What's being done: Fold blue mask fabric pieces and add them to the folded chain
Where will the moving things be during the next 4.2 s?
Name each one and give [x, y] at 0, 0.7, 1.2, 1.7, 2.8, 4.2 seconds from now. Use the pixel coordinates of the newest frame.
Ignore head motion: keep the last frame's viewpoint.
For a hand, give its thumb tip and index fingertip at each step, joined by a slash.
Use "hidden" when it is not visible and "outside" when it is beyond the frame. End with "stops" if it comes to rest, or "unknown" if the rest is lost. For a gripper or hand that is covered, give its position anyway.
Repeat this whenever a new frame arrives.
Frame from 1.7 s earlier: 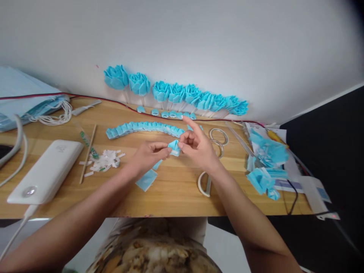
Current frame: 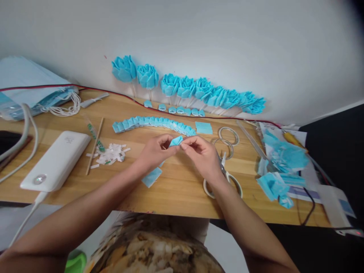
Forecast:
folded blue fabric petal: [176, 141] [177, 143] [178, 143] [175, 149] [178, 139] [179, 149]
white-handled scissors: [222, 174] [222, 174] [222, 174] [222, 174] [222, 174] [241, 185]
left hand: [182, 146]/[176, 148] [182, 148]/[174, 152] [183, 147]/[176, 151] [180, 144]/[174, 146] [174, 135]/[175, 134] [173, 143]/[179, 141]
right hand: [182, 144]/[182, 146] [183, 145]/[186, 129] [184, 145]/[184, 128] [180, 150]/[179, 130] [184, 145]/[184, 128] [240, 196]/[242, 178]

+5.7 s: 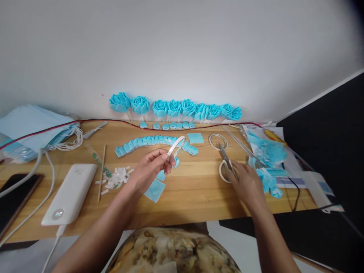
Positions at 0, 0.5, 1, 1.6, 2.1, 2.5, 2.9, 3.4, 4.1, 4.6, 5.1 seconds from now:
white-handled scissors: [227, 162] [242, 174] [209, 193] [197, 180] [200, 177] [195, 180] [200, 196] [201, 182] [202, 178] [200, 182] [181, 213]
thin white tape roll: [176, 146] [174, 147] [174, 148] [184, 152] [187, 151] [184, 154] [176, 148] [183, 154] [185, 154] [186, 157] [183, 155]
left hand: [170, 153]/[171, 161] [167, 150]/[174, 160] [167, 150]/[176, 157] [180, 167]/[182, 160] [180, 171]/[182, 164] [179, 164]/[178, 170] [172, 154]/[171, 165] [179, 165]/[178, 172] [177, 167]/[180, 170] [179, 168]/[180, 172] [181, 161]/[176, 169]
right hand: [228, 169]/[227, 160] [235, 173]/[238, 157] [211, 198]/[189, 188] [207, 188]/[181, 185] [210, 182]/[185, 183] [195, 191]/[178, 188] [195, 216]/[182, 192] [210, 189]/[186, 185] [209, 180]/[188, 185] [205, 185]/[185, 189] [182, 229]/[172, 207]

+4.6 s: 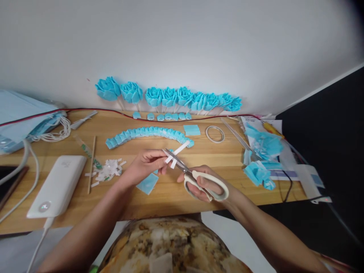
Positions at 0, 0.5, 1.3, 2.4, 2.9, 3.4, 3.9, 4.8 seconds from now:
white-handled scissors: [192, 175] [173, 206] [194, 177] [188, 171] [188, 172] [168, 204] [196, 178] [195, 177]
thin white tape roll: [180, 149] [176, 148] [176, 147] [181, 151] [183, 148] [175, 147] [172, 144] [175, 149]
left hand: [171, 161]/[172, 165] [173, 154]/[169, 162] [171, 157]/[171, 163] [176, 163]/[171, 170] [175, 163]/[175, 168] [174, 155]/[166, 164] [168, 151]/[169, 161] [172, 164]/[172, 167]
right hand: [198, 179]/[178, 183] [172, 222]/[164, 200] [199, 185]/[177, 178] [196, 177]/[172, 176] [196, 174]/[176, 180] [171, 220]/[156, 201] [205, 186]/[180, 179] [203, 184]/[179, 182]

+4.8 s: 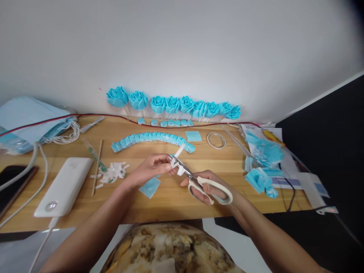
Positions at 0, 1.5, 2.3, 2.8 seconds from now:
white-handled scissors: [196, 180] [195, 183] [200, 192] [282, 205]
thin white tape roll: [178, 153] [179, 151] [169, 142] [222, 153]
left hand: [175, 166]/[175, 171] [173, 161]/[168, 172] [165, 150]/[165, 158] [217, 173]/[224, 162]
right hand: [204, 187]/[181, 186] [198, 188]/[180, 188] [199, 195]/[194, 183] [277, 202]/[254, 188]

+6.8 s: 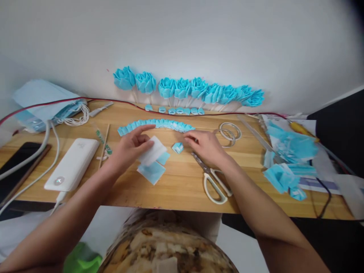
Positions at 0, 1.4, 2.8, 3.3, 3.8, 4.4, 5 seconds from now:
folded blue fabric petal: [178, 147] [178, 147] [178, 147] [178, 147] [179, 145] [177, 137] [179, 136]
blue and white fabric square: [152, 151] [155, 166] stops
left hand: [154, 141]/[156, 126] [151, 178]/[158, 166] [142, 126]/[143, 111] [161, 138]/[166, 144] [172, 138]/[175, 131] [173, 139]/[168, 145] [173, 139]/[168, 145]
right hand: [187, 139]/[183, 139] [212, 181]/[209, 157] [201, 118]/[199, 104] [183, 137]/[180, 139] [186, 141]/[183, 142] [188, 133]/[180, 127] [184, 138]/[189, 144]

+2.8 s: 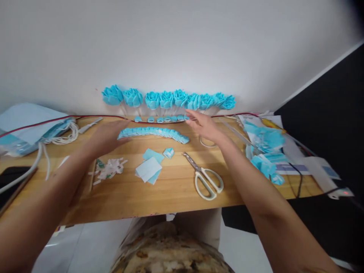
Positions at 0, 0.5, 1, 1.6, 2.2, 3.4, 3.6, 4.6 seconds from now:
folded blue fabric petal: [168, 153] [168, 153] [169, 149] [166, 141] stops
left hand: [132, 136]/[133, 122] [151, 144]/[156, 149] [161, 143]/[164, 137] [162, 144]/[159, 150] [162, 143]/[159, 150] [163, 145]/[164, 147] [163, 145]/[164, 148] [161, 147]/[163, 151]
right hand: [186, 123]/[183, 111] [172, 141]/[170, 144] [175, 145]/[173, 146] [175, 136]/[168, 132] [172, 141]/[177, 146] [169, 144]/[171, 149] stops

